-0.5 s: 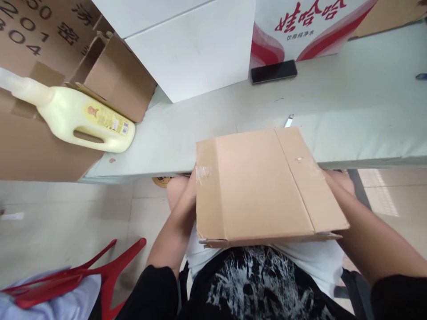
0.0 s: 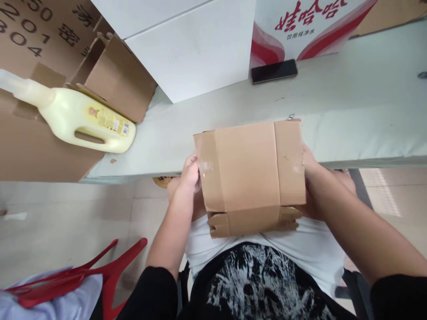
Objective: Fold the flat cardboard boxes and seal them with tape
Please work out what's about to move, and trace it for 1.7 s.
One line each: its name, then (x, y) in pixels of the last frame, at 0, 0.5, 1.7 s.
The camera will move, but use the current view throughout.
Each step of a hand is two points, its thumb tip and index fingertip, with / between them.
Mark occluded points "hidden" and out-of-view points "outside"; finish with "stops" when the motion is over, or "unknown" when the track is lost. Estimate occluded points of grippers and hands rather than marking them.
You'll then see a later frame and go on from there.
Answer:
flattened brown cardboard box: (252, 176) (240, 175) outside
left hand: (212, 155)/(208, 156) (186, 149)/(204, 152) (235, 145)/(236, 139)

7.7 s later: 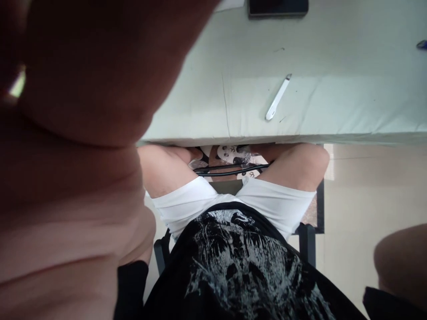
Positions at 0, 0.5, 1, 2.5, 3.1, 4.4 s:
small brown cardboard box with clear tape: hidden hidden hidden outside (223, 74) (215, 71)

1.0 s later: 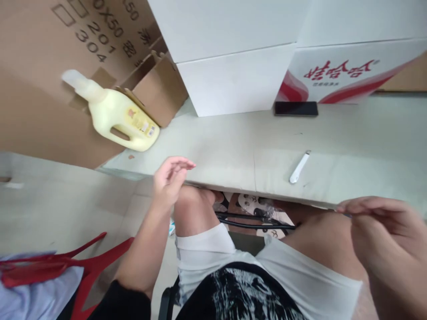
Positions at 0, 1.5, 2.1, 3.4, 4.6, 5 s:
small brown cardboard box with clear tape: (160, 91) (179, 138) (264, 156) (258, 153) (255, 156) (260, 154)
left hand: (184, 167)/(184, 163) (155, 143)/(155, 147) (224, 169)/(226, 166) (235, 175)/(239, 149) (231, 174)/(231, 147) (244, 176)/(249, 137)
right hand: (355, 213)/(357, 213) (254, 171)/(250, 168) (311, 176)/(316, 153) (299, 146)/(277, 141) (270, 177)/(279, 153) (270, 176)/(278, 151)

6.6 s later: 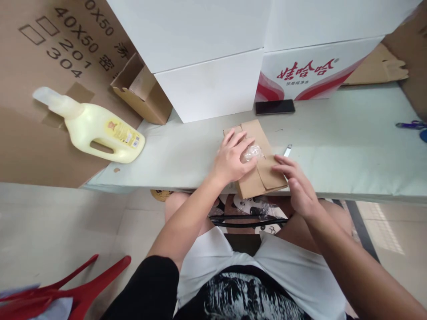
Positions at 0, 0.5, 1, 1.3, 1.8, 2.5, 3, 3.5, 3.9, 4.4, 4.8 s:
white utility knife: (288, 152) (288, 158) (320, 153) (335, 156) (284, 156) (278, 162) (277, 163) (273, 163) stops
left hand: (256, 158)/(254, 140) (256, 159)/(252, 139) (254, 158)/(245, 127) (254, 157)/(244, 128) (255, 158)/(246, 131) (256, 159)/(245, 138) (243, 148)/(244, 138) stops
right hand: (287, 174)/(269, 168) (278, 173)/(281, 173) (325, 157)/(312, 145) (312, 155)/(312, 142) (270, 149)/(265, 143) (262, 158)/(262, 152) (261, 158)/(261, 154) (259, 159)/(261, 156) stops

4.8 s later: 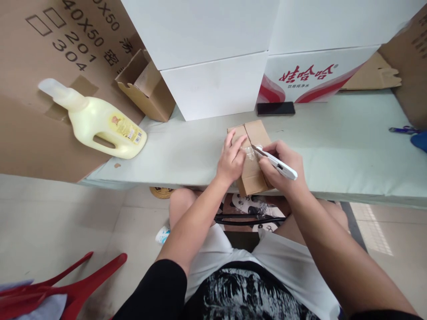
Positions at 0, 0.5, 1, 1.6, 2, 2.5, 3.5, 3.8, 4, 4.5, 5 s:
white utility knife: (276, 163) (276, 162) (277, 162) (277, 164) (278, 167) (279, 167) (283, 172) (281, 172) (283, 173) (285, 176) (297, 180)
right hand: (260, 159)/(263, 156) (263, 159)/(263, 156) (263, 158)/(262, 158) (263, 161)/(264, 159) (264, 163)/(265, 161) (267, 164)/(267, 163) (269, 166)/(270, 167) (268, 167)/(270, 168) (269, 168)/(271, 169) (270, 170)/(272, 173) (281, 172)/(277, 174)

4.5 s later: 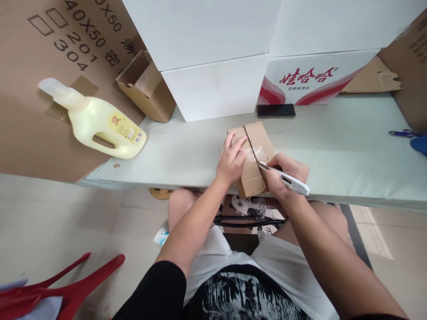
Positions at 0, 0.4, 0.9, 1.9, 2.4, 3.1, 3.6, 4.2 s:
small brown cardboard box with clear tape: (252, 160) (253, 160) (254, 160) (256, 160) (256, 159) (259, 159) (251, 170) (256, 167)
white utility knife: (286, 179) (298, 182) (331, 174) (294, 165) (298, 158) stops
left hand: (243, 150)/(247, 139) (241, 149)/(246, 138) (241, 148)/(246, 139) (253, 153)/(247, 139) (253, 153)/(246, 139) (260, 155)/(232, 127) (232, 178)/(201, 151) (245, 201)/(215, 184)
right hand: (271, 172)/(272, 175) (281, 174)/(277, 176) (320, 161)/(318, 164) (298, 169)/(292, 159) (274, 183)/(277, 164) (286, 178)/(279, 161) (281, 173)/(283, 159) (266, 186)/(298, 165)

